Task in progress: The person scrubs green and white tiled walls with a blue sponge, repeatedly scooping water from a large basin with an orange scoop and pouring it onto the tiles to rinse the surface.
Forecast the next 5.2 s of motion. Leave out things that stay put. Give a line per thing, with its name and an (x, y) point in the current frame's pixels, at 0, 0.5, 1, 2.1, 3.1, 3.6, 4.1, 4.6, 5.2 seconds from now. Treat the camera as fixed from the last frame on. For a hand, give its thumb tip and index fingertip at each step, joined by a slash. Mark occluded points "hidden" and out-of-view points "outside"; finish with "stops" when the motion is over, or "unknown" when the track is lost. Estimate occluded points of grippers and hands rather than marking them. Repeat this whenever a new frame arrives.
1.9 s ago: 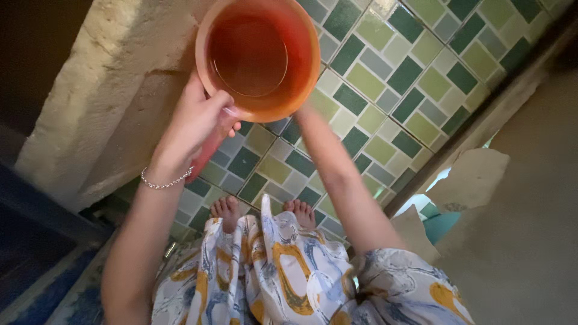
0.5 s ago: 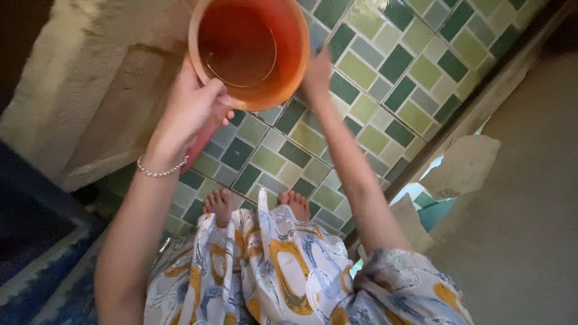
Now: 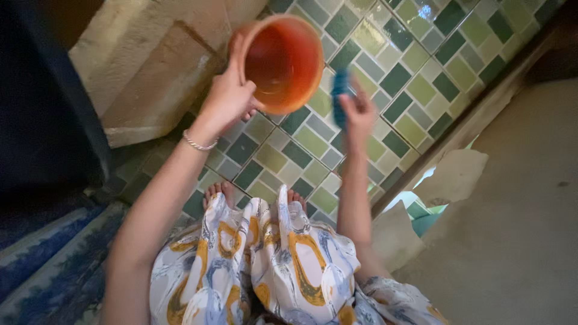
orange plastic water scoop: (275, 68) (265, 71) (255, 91) (314, 78) (297, 61) (297, 70) (289, 73) (286, 72) (294, 88)
blue scrub brush: (340, 97) (310, 98) (266, 98) (262, 142) hidden hidden hidden hidden (265, 141)
left hand: (248, 86)/(234, 35) (236, 90)/(234, 35) (233, 96)/(229, 50) (286, 94)/(289, 58) (272, 75)/(276, 62) (271, 86)/(274, 68) (263, 92)/(266, 70) (262, 89)/(262, 74) (271, 103)/(271, 85)
right hand: (341, 97)/(351, 81) (247, 102)/(249, 83) (266, 98)/(274, 71) (265, 159)/(264, 144) (311, 84)/(318, 75) (289, 101)/(296, 91) (251, 121)/(251, 111) (216, 149)/(214, 135) (264, 150)/(261, 139)

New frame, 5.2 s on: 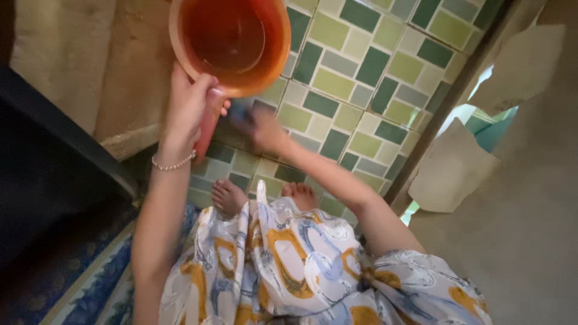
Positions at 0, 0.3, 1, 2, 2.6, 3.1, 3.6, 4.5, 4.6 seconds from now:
orange plastic water scoop: (228, 45) (235, 53) (240, 64) (255, 64) (258, 57) (238, 52) (188, 33) (171, 88) (172, 89)
blue scrub brush: (242, 116) (269, 104) (299, 81) (292, 170) (287, 161) (292, 93) (277, 63) (261, 124) (259, 131)
left hand: (213, 77)/(204, 56) (222, 83)/(217, 64) (229, 94)/(222, 74) (242, 96)/(235, 76) (242, 91)/(234, 64) (213, 84)/(198, 35) (171, 70)/(118, 19) (159, 126)/(122, 87) (158, 127)/(123, 89)
right hand: (246, 126)/(237, 116) (265, 112)/(259, 98) (295, 98)/(291, 79) (292, 176)/(286, 160) (289, 165)/(282, 154) (282, 103)/(279, 88) (268, 76)/(267, 58) (242, 122)/(238, 105) (253, 142)/(243, 125)

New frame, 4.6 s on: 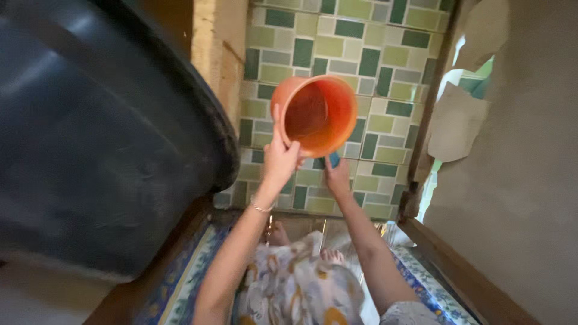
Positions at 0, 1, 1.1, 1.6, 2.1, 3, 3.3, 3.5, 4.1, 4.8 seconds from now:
orange plastic water scoop: (313, 117) (330, 140) (331, 146) (333, 140) (332, 138) (327, 137) (324, 150) (326, 147) (317, 148) (306, 160)
blue scrub brush: (333, 161) (395, 114) (398, 113) (362, 135) (357, 179) (376, 154) (379, 160) (376, 191) (379, 173) (341, 163)
left hand: (294, 144)/(274, 113) (311, 159)/(299, 124) (309, 163)/(297, 127) (317, 157)/(303, 124) (317, 157)/(303, 128) (313, 155)/(306, 135) (313, 167)/(300, 143) (311, 167)/(300, 145) (304, 168)/(291, 143) (297, 180)/(287, 162)
right hand: (326, 169)/(322, 153) (378, 124)/(400, 110) (382, 121)/(401, 108) (352, 144)/(368, 131) (347, 183)/(362, 168) (367, 161)/(383, 146) (372, 167)/(385, 152) (367, 197)/(379, 182) (373, 182)/(384, 166) (346, 170)/(349, 154)

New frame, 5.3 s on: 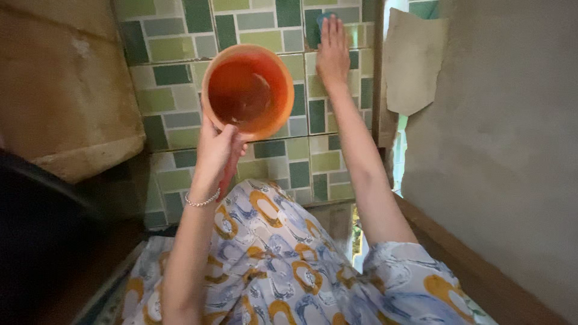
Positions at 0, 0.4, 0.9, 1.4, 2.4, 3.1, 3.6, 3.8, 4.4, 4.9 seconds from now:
orange plastic water scoop: (247, 97) (242, 106) (271, 92) (271, 120) (252, 88) (219, 97) (207, 101) (190, 97) (204, 84) (205, 88)
blue scrub brush: (327, 25) (357, 102) (349, 160) (393, 54) (320, 74) (201, 103) (268, 34) (318, 46) (325, 23) (318, 73)
left hand: (234, 127)/(223, 104) (234, 136)/(225, 117) (249, 120)/(242, 85) (250, 143)/(248, 108) (229, 120)/(218, 82) (202, 140)/(154, 88) (201, 149)/(190, 120) (188, 148)/(174, 122) (199, 129)/(196, 110) (197, 129)/(194, 110)
right hand: (332, 53)/(328, 25) (355, 121)/(361, 96) (355, 167)/(356, 150) (384, 62)/(393, 41) (322, 88)/(320, 65) (216, 119)/(185, 103) (298, 33)/(258, 9) (320, 38)/(310, 19) (315, 52)/(308, 29) (322, 89)/(314, 74)

